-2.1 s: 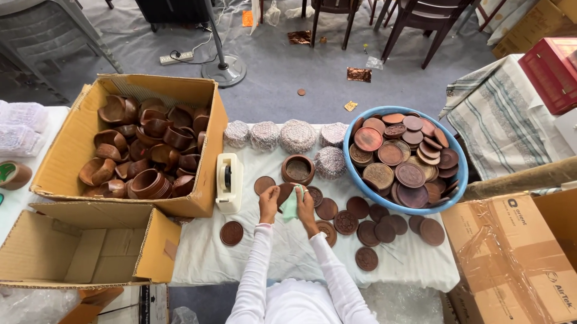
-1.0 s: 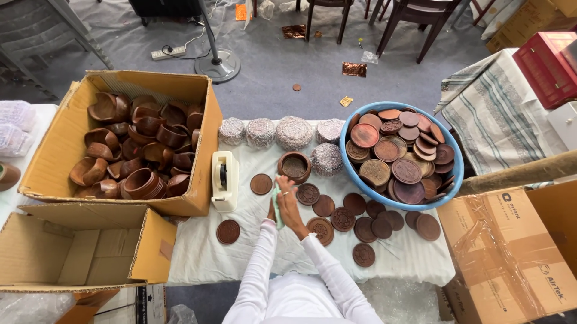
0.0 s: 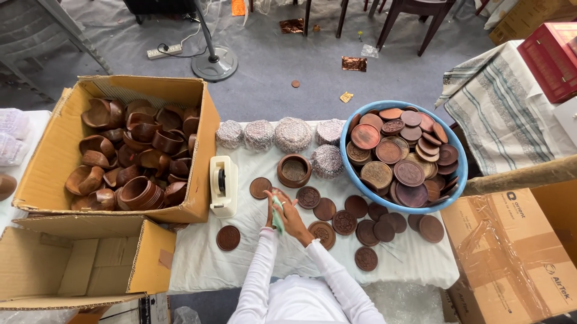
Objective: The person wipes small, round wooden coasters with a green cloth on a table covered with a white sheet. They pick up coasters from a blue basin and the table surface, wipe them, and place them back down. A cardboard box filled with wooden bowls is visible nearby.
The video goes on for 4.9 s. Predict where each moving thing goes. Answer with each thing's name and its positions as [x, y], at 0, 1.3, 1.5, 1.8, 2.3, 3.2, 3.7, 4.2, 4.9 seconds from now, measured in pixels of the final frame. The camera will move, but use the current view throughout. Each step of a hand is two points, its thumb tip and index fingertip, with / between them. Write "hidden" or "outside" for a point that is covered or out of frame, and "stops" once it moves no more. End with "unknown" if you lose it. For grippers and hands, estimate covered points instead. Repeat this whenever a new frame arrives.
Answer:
green cloth: [278, 216] [280, 190] [294, 185] [274, 202] [275, 207] [264, 198] [264, 204] [275, 196] [274, 200]
reddish round wooden coaster: hidden hidden [287, 194] [281, 192] [284, 193] [274, 191] stops
left hand: [263, 192]/[279, 192] [276, 190]/[294, 184] [275, 188]/[290, 182] [267, 189]/[285, 184] [270, 193]/[285, 185] [261, 195]/[280, 186] [257, 192]/[275, 184] [254, 191]/[272, 184] [250, 193]/[278, 187]
right hand: [274, 205]/[274, 192] [282, 197]/[281, 181] [294, 193]/[297, 176] [272, 213]/[274, 190] [269, 220]/[269, 196] [259, 202]/[262, 180] [263, 211]/[258, 195] [270, 209]/[274, 190] [270, 210]/[273, 191]

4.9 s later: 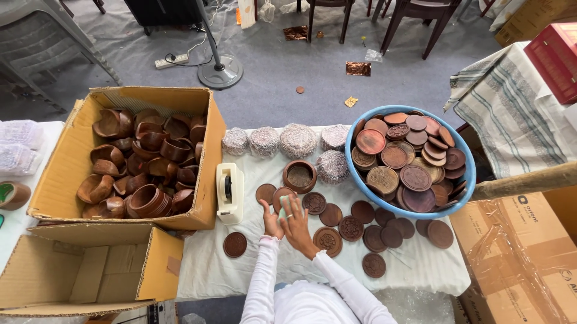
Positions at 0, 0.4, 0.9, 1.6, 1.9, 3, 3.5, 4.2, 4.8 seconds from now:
green cloth: [284, 208] [293, 192] [294, 193] [296, 205] [297, 205] [320, 178] [309, 205] [309, 217] [300, 209]
reddish round wooden coaster: [282, 199] [289, 204] [301, 201] [289, 199] [285, 204] [303, 175] stops
brown round wooden coaster: [266, 193] [266, 193] [266, 193] [266, 193] [266, 193] [266, 193] [274, 195] [281, 214] [292, 217]
left hand: [260, 201]/[288, 195] [281, 205]/[294, 196] [283, 201]/[296, 195] [272, 199]/[293, 192] [270, 199]/[292, 196] [281, 202]/[280, 201] [286, 210]/[274, 192] [290, 223]/[279, 203] [281, 212]/[287, 210]
right hand: [281, 218]/[284, 198] [294, 199]/[293, 182] [284, 213]/[280, 196] [288, 216]/[297, 195] [293, 219]/[286, 202] [311, 187]/[308, 178] [309, 225]/[299, 210] [306, 231]/[303, 222] [302, 221]/[297, 205]

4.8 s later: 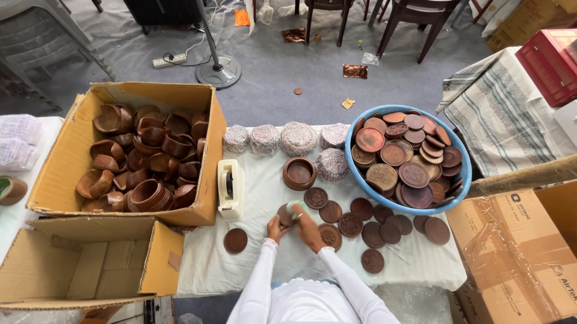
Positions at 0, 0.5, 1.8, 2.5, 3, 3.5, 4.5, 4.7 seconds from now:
green cloth: [296, 208] [288, 209] [289, 205] [281, 210] [290, 210] [283, 217] [290, 205] [278, 205]
brown round wooden coaster: [288, 214] [284, 219] [281, 218] [277, 217] [282, 217] [280, 223] [281, 218] [284, 217]
left hand: [277, 212]/[283, 210] [271, 213]/[285, 212] [267, 210]/[285, 212] stops
right hand: [298, 219]/[293, 204] [278, 225]/[280, 208] [288, 214]/[283, 199] [278, 229]/[277, 203] [289, 217]/[288, 203] [280, 233]/[274, 218] [284, 215]/[286, 202] [273, 226]/[267, 212]

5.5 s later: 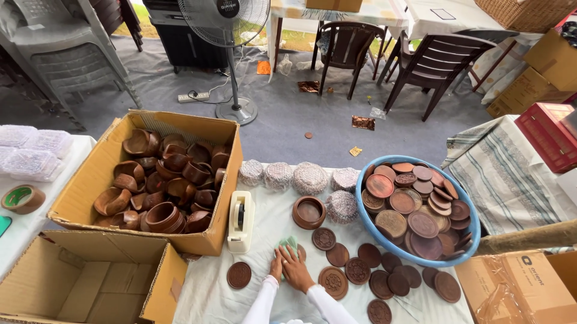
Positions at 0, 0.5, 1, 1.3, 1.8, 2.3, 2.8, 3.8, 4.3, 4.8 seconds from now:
green cloth: [288, 245] [303, 240] [296, 254] [298, 239] [288, 246] [285, 246] [282, 242] [282, 235] [284, 245] [286, 242]
brown round wooden coaster: [294, 255] [293, 252] [291, 252] [289, 251] [285, 253] [284, 256] [288, 252] [280, 252] hidden hidden
left hand: [276, 241]/[286, 245] [276, 241]/[293, 245] [273, 242]/[292, 245] [271, 243]/[288, 245] [265, 244]/[285, 244] [268, 243]/[282, 243] [266, 246]/[277, 246] [284, 256]/[282, 252] [287, 262]/[285, 249] [297, 254]/[294, 247]
right hand: [280, 266]/[277, 250] [293, 250]/[296, 238] [290, 272]/[290, 256] [285, 249]/[289, 236] [283, 263]/[281, 247] [278, 263]/[274, 249] [272, 258]/[269, 244] [280, 247]/[275, 240] [283, 248]/[280, 242] [281, 247]/[278, 244]

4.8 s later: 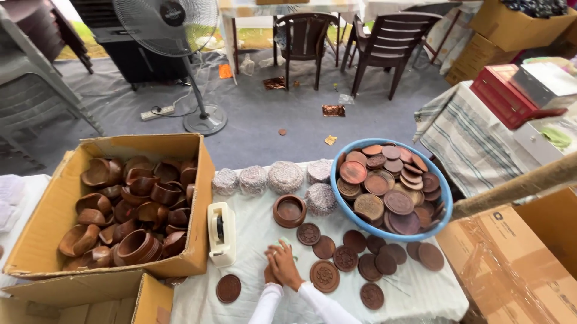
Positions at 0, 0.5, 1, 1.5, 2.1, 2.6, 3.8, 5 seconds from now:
green cloth: [273, 249] [275, 246] [274, 249] [273, 253] [278, 259] [275, 263] [280, 261] [279, 260]
left hand: [287, 259]/[283, 252] [285, 257]/[281, 248] [282, 258]/[278, 252] [277, 264]/[276, 261] [277, 273]/[272, 262] [279, 263]/[277, 264] [278, 270]/[271, 259] [277, 270]/[272, 260]
right hand: [269, 255]/[266, 253] [268, 252]/[272, 240] [272, 255]/[269, 251] [271, 261]/[266, 251] [281, 255]/[280, 244] [272, 264]/[270, 256] [284, 251]/[280, 253] [282, 250]/[277, 246]

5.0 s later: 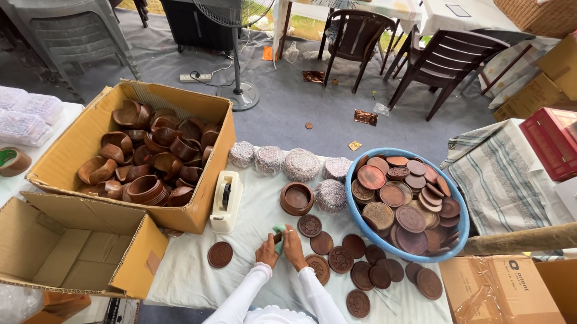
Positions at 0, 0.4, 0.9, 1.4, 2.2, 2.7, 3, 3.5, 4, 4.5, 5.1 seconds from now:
green cloth: [279, 238] [271, 235] [282, 237] [282, 237] [283, 237] [270, 232] [278, 233] [277, 234] [278, 233] [265, 234] [275, 234]
right hand: [285, 228]/[281, 225] [273, 236]/[270, 229] [287, 231]/[287, 225] [288, 230]/[286, 223] [291, 231]/[289, 225] [273, 237]/[268, 228] [282, 231]/[281, 221] [285, 239]/[277, 229] [279, 238]/[279, 224] [263, 247]/[257, 235] [278, 235]/[276, 227]

